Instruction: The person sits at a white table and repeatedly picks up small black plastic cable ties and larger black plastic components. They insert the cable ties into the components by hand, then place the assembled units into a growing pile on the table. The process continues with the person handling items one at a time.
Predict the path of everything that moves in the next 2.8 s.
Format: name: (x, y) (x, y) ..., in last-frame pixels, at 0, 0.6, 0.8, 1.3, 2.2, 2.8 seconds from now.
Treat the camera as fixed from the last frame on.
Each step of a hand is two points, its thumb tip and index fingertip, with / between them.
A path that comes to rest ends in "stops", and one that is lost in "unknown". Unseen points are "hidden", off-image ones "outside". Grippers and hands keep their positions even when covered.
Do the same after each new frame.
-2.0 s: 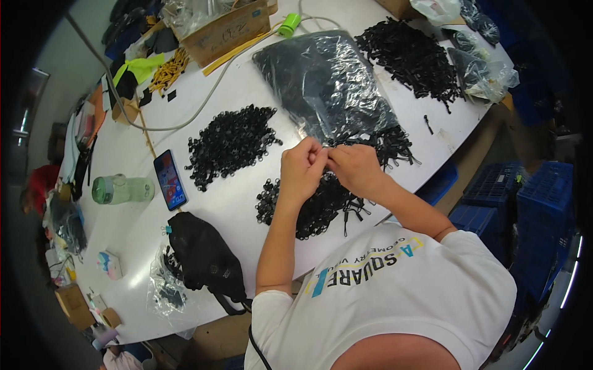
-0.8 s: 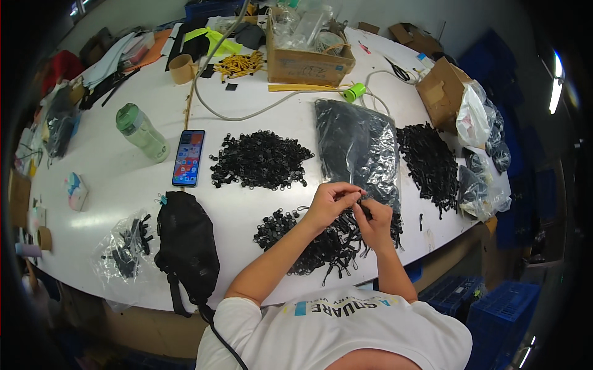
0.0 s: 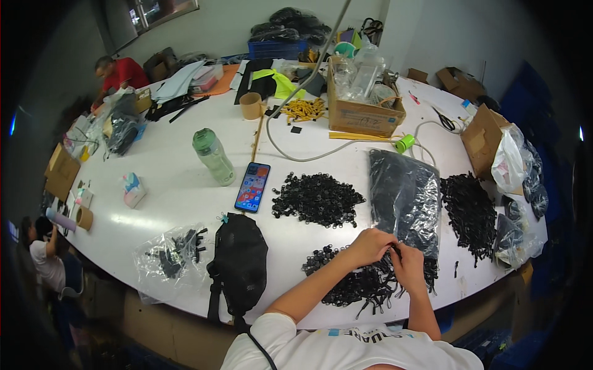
black cord pull tie: (392, 244) (384, 243) (392, 246) (389, 249) (395, 252) (403, 254)
left hand: (389, 247)/(395, 241) (385, 241)/(384, 238) (389, 246)/(387, 243) (390, 240)/(391, 241) (396, 245)/(381, 256) (397, 241)/(380, 247)
right hand: (394, 250)/(397, 251) (388, 254)/(392, 256) (388, 253)/(394, 257) (387, 254)/(392, 258) (395, 260)/(406, 262) (401, 261)/(410, 257)

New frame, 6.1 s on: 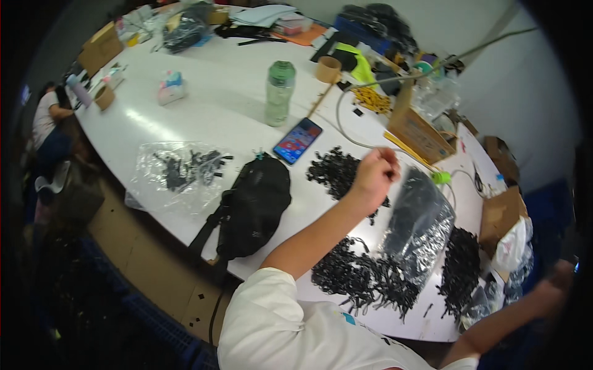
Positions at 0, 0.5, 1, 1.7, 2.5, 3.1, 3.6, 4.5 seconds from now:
black cord pull tie: hidden hidden hidden (422, 210) (418, 208) (405, 220) (407, 214) (403, 212)
small black plastic ring component: hidden hidden hidden (410, 202) (402, 209) (401, 216) (405, 212) (407, 200)
left hand: (392, 163)/(393, 155) (399, 156)/(402, 154) (407, 192)/(408, 187) (413, 200)/(410, 199) (404, 208)/(403, 205) (399, 216)/(404, 213) (404, 212)/(411, 208) (413, 194)/(406, 200)

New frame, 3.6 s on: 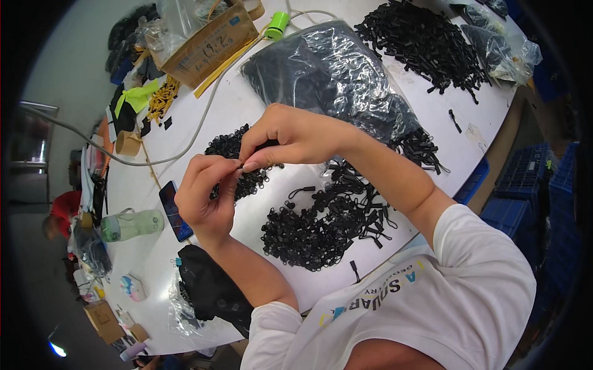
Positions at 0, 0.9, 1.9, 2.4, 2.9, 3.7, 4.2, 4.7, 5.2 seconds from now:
black cord pull tie: (243, 166) (243, 165) (248, 144) (244, 148) (249, 148) (255, 147) (248, 170) (251, 169) hidden
small black plastic ring component: (238, 167) (226, 153) (243, 143) (235, 143) (235, 144) (244, 142) (232, 173) (244, 169) hidden
left hand: (240, 165)/(231, 161) (214, 146)/(229, 150) (238, 148)/(243, 137) (231, 144)/(229, 145) (233, 143)/(233, 147) (236, 141)/(234, 142) (222, 166)/(219, 176) (204, 156)/(210, 159) (178, 156)/(179, 146)
right hand: (251, 171)/(250, 167) (251, 172)/(254, 160) (260, 151)/(269, 140) (257, 152)/(267, 144) (256, 157)/(266, 147) (254, 156)/(264, 148) (257, 179)/(269, 166) (256, 194)/(256, 166) (426, 38)/(432, 29)

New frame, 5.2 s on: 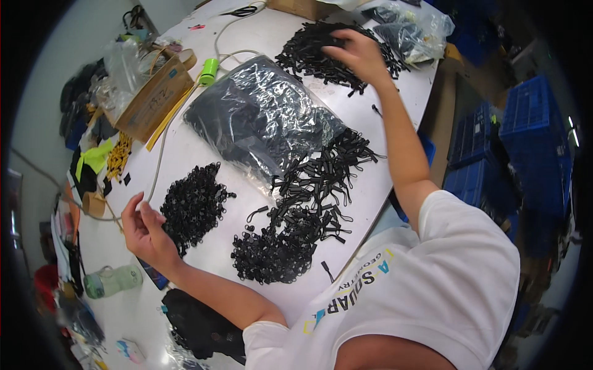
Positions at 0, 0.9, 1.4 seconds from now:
black cord pull tie: hidden (349, 198) (368, 211)
left hand: (143, 202)/(142, 194) (348, 207)/(350, 210) (244, 269)/(237, 275)
right hand: (326, 53)/(332, 43) (353, 185)/(335, 167) (356, 188)/(336, 195)

